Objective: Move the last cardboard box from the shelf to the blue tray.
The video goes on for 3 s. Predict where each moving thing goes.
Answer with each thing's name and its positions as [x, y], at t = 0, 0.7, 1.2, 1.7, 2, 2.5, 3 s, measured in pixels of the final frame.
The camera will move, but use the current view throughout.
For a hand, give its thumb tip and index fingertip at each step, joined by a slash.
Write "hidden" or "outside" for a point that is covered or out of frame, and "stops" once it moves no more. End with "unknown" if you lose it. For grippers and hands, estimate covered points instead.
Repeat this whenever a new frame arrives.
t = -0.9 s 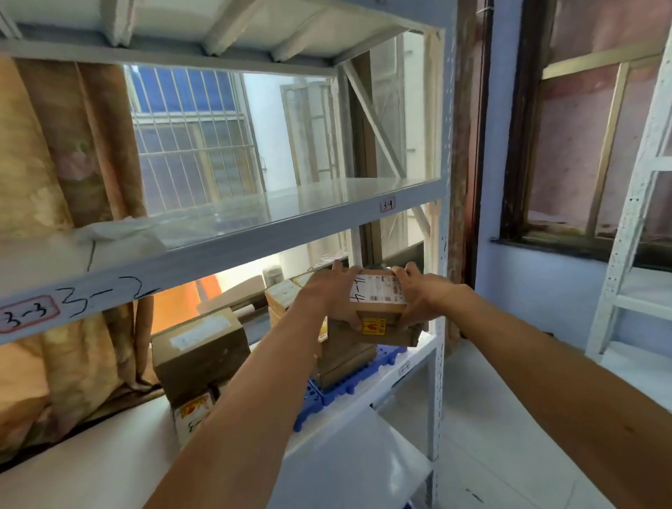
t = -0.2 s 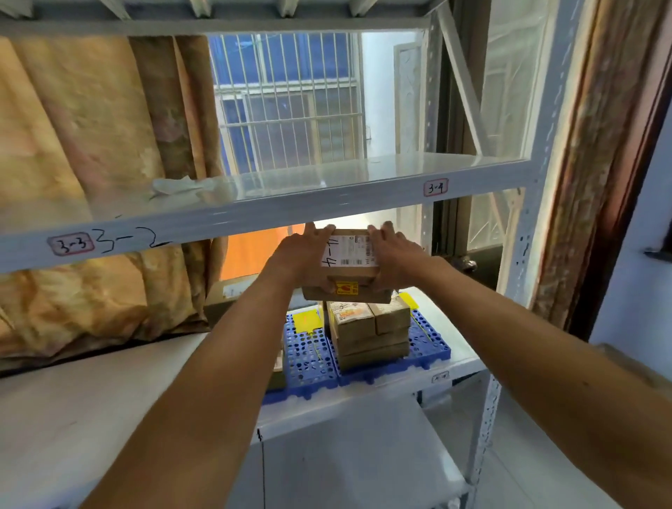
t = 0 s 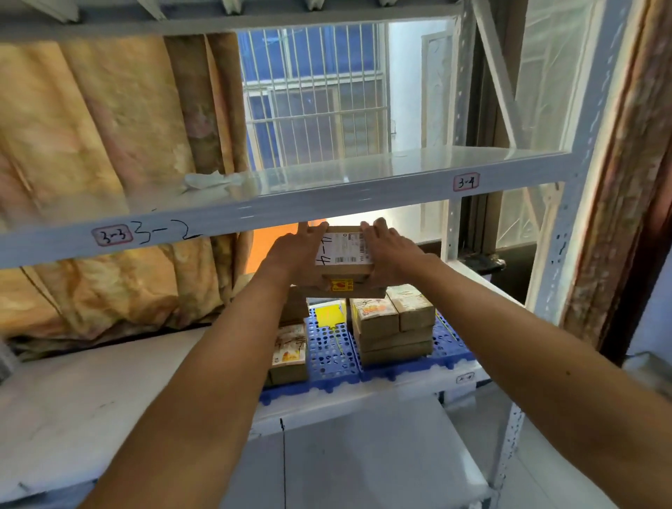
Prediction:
cardboard box with white label and yellow sticker: [342, 262] [267, 303] [262, 325] [265, 329] [267, 328] [264, 328] [259, 325]
left hand: [331, 287]/[325, 219] [254, 323]/[248, 265] [244, 338]/[243, 291] [249, 345]/[243, 302] [251, 344]/[242, 302] [247, 341]/[240, 306] [244, 347]/[235, 302]
right hand: [357, 288]/[364, 221] [283, 322]/[283, 263] [278, 344]/[279, 287] [280, 346]/[282, 296] [287, 336]/[282, 297] [290, 330]/[281, 302] [286, 339]/[278, 301]

